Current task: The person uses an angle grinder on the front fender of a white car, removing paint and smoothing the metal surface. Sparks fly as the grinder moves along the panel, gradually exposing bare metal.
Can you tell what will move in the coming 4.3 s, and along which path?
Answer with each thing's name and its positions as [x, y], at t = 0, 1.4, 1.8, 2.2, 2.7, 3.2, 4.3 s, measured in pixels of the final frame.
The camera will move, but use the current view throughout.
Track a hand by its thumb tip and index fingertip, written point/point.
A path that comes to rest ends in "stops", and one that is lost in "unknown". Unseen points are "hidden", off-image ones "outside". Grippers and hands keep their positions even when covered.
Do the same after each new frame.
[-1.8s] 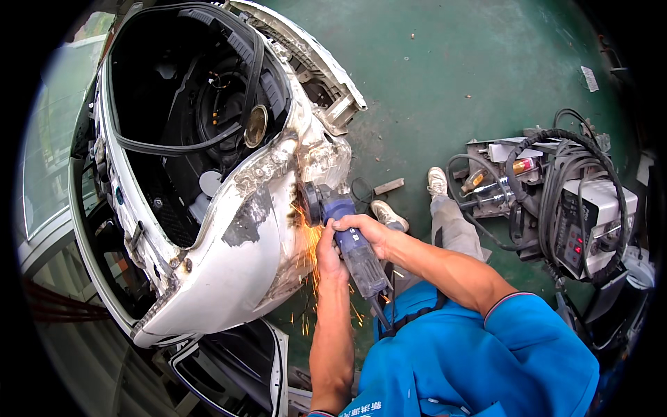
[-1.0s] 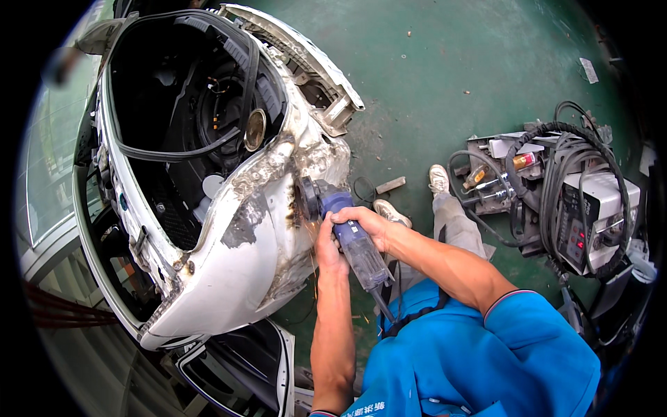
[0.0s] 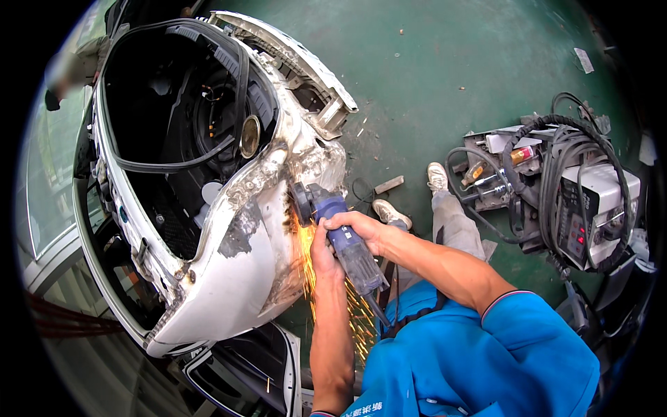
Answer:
blue and grey angle grinder: [339, 224] [342, 214] [340, 211] [337, 214] [336, 213] [357, 195] [336, 193]
left hand: [319, 219]/[332, 216] [321, 207]/[336, 203] [321, 205]/[335, 202] [318, 207]/[332, 201] [317, 206]/[331, 201] [357, 204]/[361, 196] [347, 202]/[345, 192]
right hand: [328, 221]/[324, 228] [331, 207]/[328, 215] [330, 206]/[327, 214] [328, 208]/[323, 213] [325, 208]/[322, 214] [351, 205]/[354, 194] [345, 209]/[352, 196]

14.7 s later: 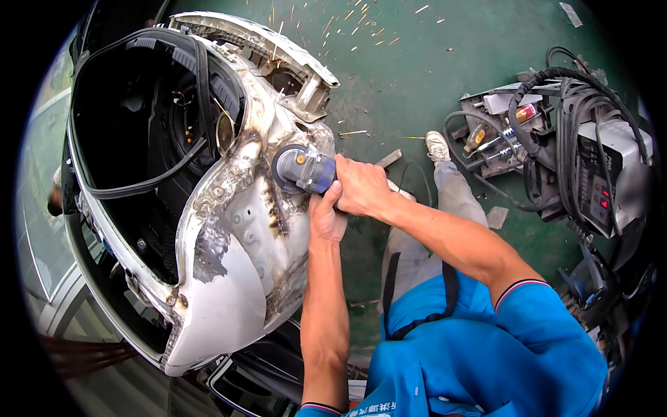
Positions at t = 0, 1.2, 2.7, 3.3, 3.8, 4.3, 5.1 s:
blue and grey angle grinder: [321, 174] [315, 168] [337, 168] [326, 164] stops
left hand: [337, 185]/[335, 166] [332, 175]/[330, 158] [352, 174]/[353, 161] [345, 162]/[341, 152] stops
right hand: [341, 191]/[344, 170] [337, 182]/[340, 164] [352, 187]/[356, 164] [347, 169]/[345, 151] [344, 170]/[344, 151] stops

